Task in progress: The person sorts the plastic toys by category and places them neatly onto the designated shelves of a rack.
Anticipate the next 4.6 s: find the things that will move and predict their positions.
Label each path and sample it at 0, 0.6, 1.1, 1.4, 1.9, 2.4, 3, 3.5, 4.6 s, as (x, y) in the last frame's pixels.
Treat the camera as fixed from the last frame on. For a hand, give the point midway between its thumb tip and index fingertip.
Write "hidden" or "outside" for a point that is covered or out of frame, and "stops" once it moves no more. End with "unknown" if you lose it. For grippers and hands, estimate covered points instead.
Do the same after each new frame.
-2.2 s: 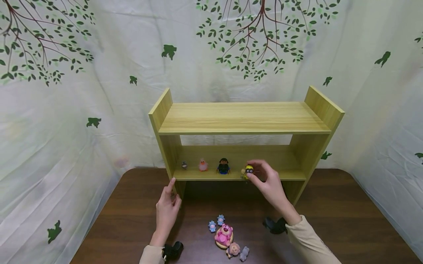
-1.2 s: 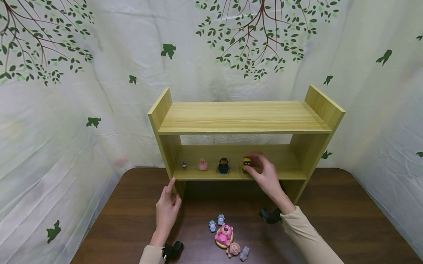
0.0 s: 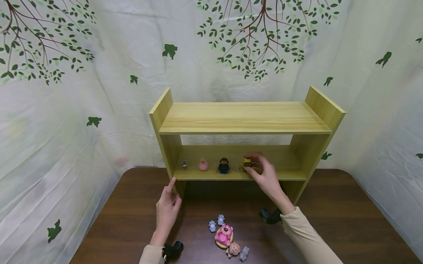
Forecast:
right hand: (239, 161) (242, 162) (249, 165) (251, 170) (251, 180) (243, 192) (234, 207) (226, 218) (215, 236)

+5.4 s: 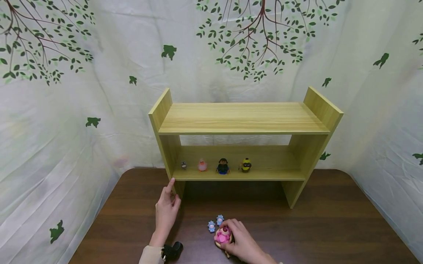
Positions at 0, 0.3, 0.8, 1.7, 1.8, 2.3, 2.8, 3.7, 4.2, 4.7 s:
pink bear toy in a tan basket: (223, 236) (223, 236) (222, 234) (229, 224) (231, 224) (236, 220) (242, 215) (250, 207) (254, 201) (261, 194)
right hand: (214, 237) (214, 236) (214, 234) (221, 223) (222, 222) (227, 218) (233, 212) (241, 204) (247, 199) (254, 193)

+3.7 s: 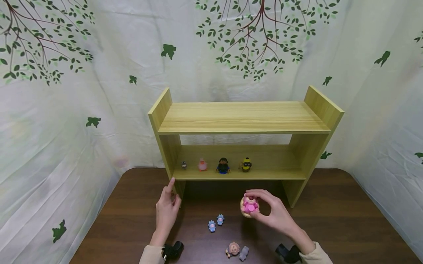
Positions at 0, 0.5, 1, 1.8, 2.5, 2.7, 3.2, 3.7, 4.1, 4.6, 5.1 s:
pink bear toy in a tan basket: (250, 206) (255, 201) (261, 193) (269, 180) (274, 172) (274, 170) (273, 167) stops
right hand: (241, 204) (247, 198) (254, 192) (263, 180) (268, 169) (268, 166) (267, 163) stops

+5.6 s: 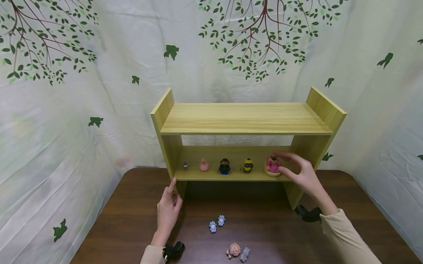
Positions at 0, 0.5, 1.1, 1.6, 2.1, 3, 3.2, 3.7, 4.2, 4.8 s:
pale pink sheep figurine: (233, 250) (233, 250) (233, 250) (233, 250) (233, 250) (233, 250) (233, 250) (233, 251) (234, 250) (234, 239)
right hand: (271, 161) (266, 170) (253, 189) (243, 207) (237, 220) (227, 245) (225, 248) (224, 251) (224, 248) (225, 237)

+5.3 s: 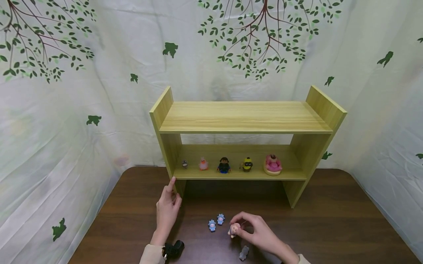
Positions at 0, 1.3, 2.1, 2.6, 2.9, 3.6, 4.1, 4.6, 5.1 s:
pale pink sheep figurine: (235, 230) (234, 215) (231, 206) (229, 199) (227, 193) (223, 180) (221, 170) (218, 162) (213, 149)
right hand: (226, 226) (227, 210) (223, 204) (220, 196) (218, 192) (215, 179) (213, 169) (210, 161) (206, 148)

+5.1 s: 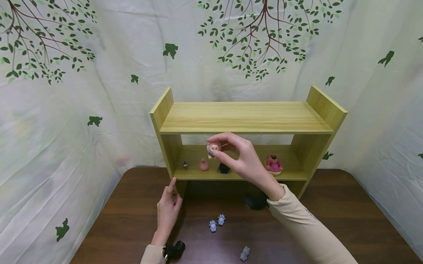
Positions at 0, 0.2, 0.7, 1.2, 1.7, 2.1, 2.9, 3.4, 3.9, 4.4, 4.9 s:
pale pink sheep figurine: (213, 150) (210, 144) (204, 135) (198, 126) (190, 120) (184, 117) (179, 115) stops
right hand: (206, 148) (203, 142) (197, 133) (190, 124) (182, 117) (176, 115) (170, 113) (169, 114) (174, 113) (187, 112) (198, 118)

